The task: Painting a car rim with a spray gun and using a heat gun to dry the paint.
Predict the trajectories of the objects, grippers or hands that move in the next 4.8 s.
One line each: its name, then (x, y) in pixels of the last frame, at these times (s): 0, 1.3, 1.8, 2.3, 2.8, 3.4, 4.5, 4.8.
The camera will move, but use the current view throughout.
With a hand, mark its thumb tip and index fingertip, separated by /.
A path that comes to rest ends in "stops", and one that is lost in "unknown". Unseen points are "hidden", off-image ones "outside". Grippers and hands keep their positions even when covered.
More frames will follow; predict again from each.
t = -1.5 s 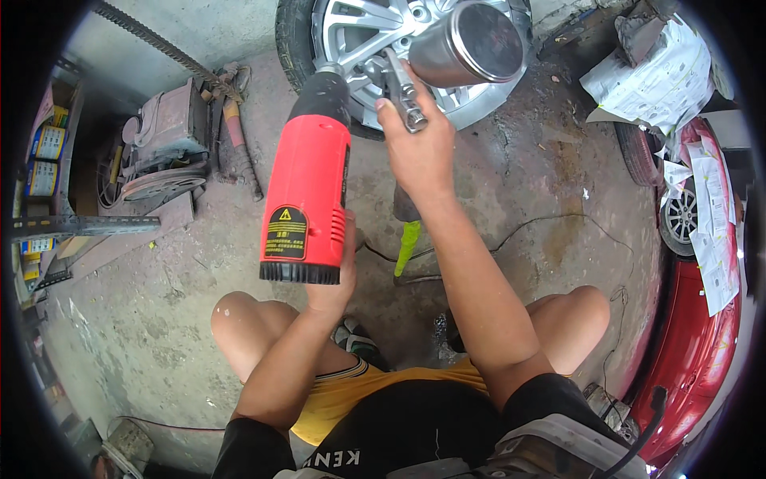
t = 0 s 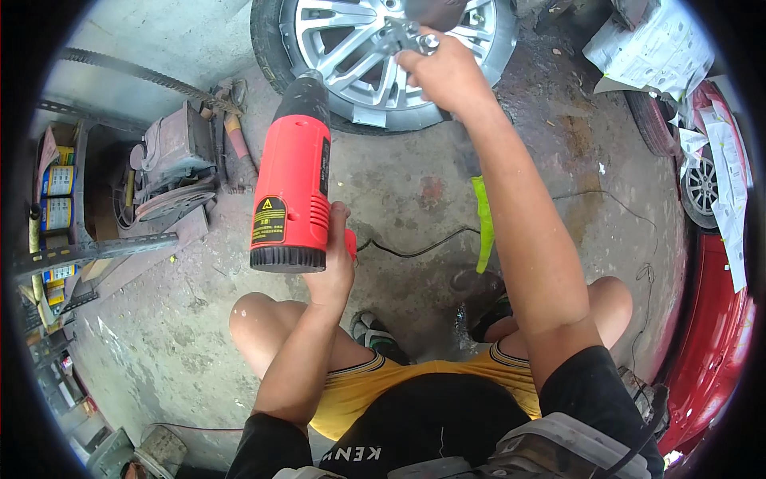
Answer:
red heat gun: (293, 177) (348, 163) (424, 133) (435, 92) (456, 58) (461, 97) (365, 179) (375, 184)
metal spray gun with paint cup: (413, 30) (544, 101) (588, 100) (549, 102) (532, 98) (547, 95) (530, 101) (558, 115)
air hose with neon green wrap: (483, 224) (505, 265) (561, 250) (562, 247) (558, 243) (549, 237) (537, 247) (548, 265)
left hand: (338, 205)/(335, 213) (376, 200)/(371, 207) (448, 175)/(434, 174) (459, 132)/(448, 142) (469, 100)/(443, 68) (488, 135)/(474, 136) (397, 215)/(386, 216) (400, 219)/(389, 218)
right hand: (403, 55)/(407, 40) (515, 117)/(523, 95) (567, 107)/(560, 105) (539, 110)/(527, 104) (524, 107)/(511, 105) (531, 102)/(522, 98) (515, 111)/(504, 108) (545, 125)/(532, 123)

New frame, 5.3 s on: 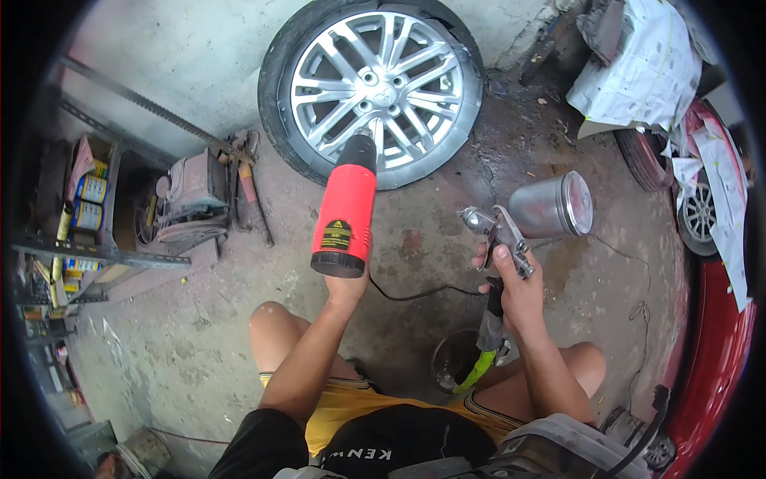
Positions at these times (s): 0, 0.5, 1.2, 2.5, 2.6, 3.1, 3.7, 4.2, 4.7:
red heat gun: (347, 208) (346, 177) (304, 231) (312, 227) (316, 229) (354, 236) (353, 231) (322, 227) (295, 228)
metal spray gun with paint cup: (515, 228) (510, 220) (351, 108) (412, 25) (438, 20) (468, 26) (507, 80) (495, 150) (466, 171)
air hose with neon green wrap: (479, 369) (477, 370) (433, 262) (443, 208) (451, 203) (468, 205) (538, 253) (486, 301) (462, 316)
left hand: (370, 237)/(360, 226) (359, 211)/(350, 205) (323, 256)/(316, 249) (330, 257)/(320, 245) (332, 257)/(321, 246) (352, 264)/(349, 247) (356, 265)/(350, 246) (335, 257)/(327, 251) (316, 249)/(314, 255)
right hand: (500, 244)/(492, 232) (472, 241)/(485, 202) (340, 143)/(341, 107) (392, 53)/(398, 43) (415, 48)/(422, 37) (443, 46)/(448, 44) (492, 102)/(500, 75) (478, 171)/(488, 148) (445, 196)/(455, 172)

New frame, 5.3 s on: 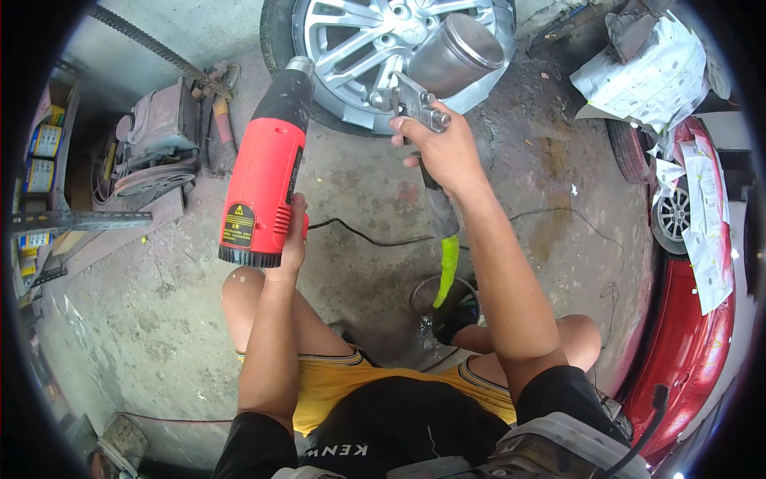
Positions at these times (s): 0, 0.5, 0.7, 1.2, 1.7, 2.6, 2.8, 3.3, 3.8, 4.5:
red heat gun: (267, 171) (263, 175) (262, 179) (290, 175) (312, 174) (318, 176) (322, 185) (309, 208) (323, 206) (347, 209)
metal spray gun with paint cup: (425, 93) (405, 49) (412, 43) (486, 18) (534, 48) (479, 74) (538, 103) (457, 109) (461, 134) (575, 89)
air hose with neon green wrap: (446, 271) (475, 232) (471, 232) (472, 202) (465, 206) (470, 251) (475, 254) (468, 273) (450, 291) (552, 236)
left hand: (299, 194)/(298, 205) (296, 192)/(295, 201) (293, 194)/(293, 205) (312, 197)/(310, 207) (328, 198)/(326, 214) (334, 204)/(331, 214) (334, 211)/(330, 213) (330, 245)/(326, 236) (342, 237)/(337, 237) (353, 241)/(349, 227)
right hand: (402, 124)/(405, 118) (391, 88)/(391, 54) (390, 74)/(394, 35) (453, 35)/(471, 6) (494, 56)/(514, 39) (455, 96)/(460, 75) (503, 112)/(506, 103) (434, 135)/(440, 106) (438, 162)/(448, 133) (544, 110)/(559, 81)

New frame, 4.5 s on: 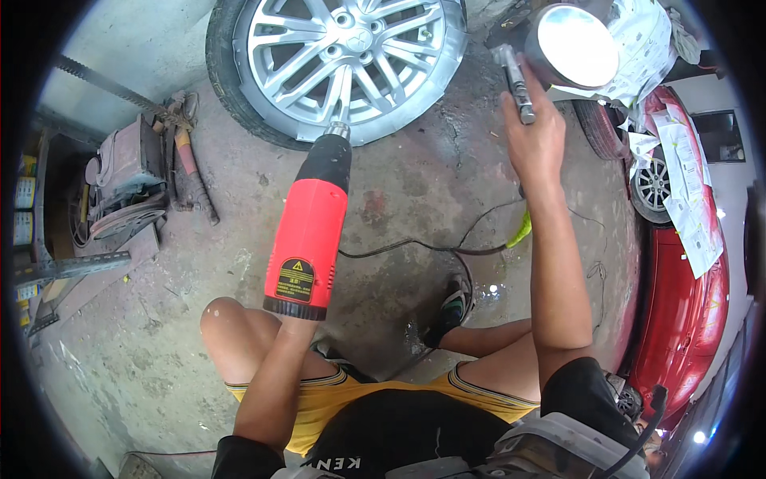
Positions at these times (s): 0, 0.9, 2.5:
red heat gun: (311, 229) (382, 154) (303, 231)
metal spray gun with paint cup: (530, 74) (554, 160) (456, 203)
air hose with neon green wrap: (522, 230) (488, 295) (445, 299)
left hand: (322, 260)/(316, 247) (393, 191)/(383, 171) (322, 191)/(305, 175)
right hand: (499, 102)/(513, 68) (537, 160)/(531, 159) (421, 221)/(421, 220)

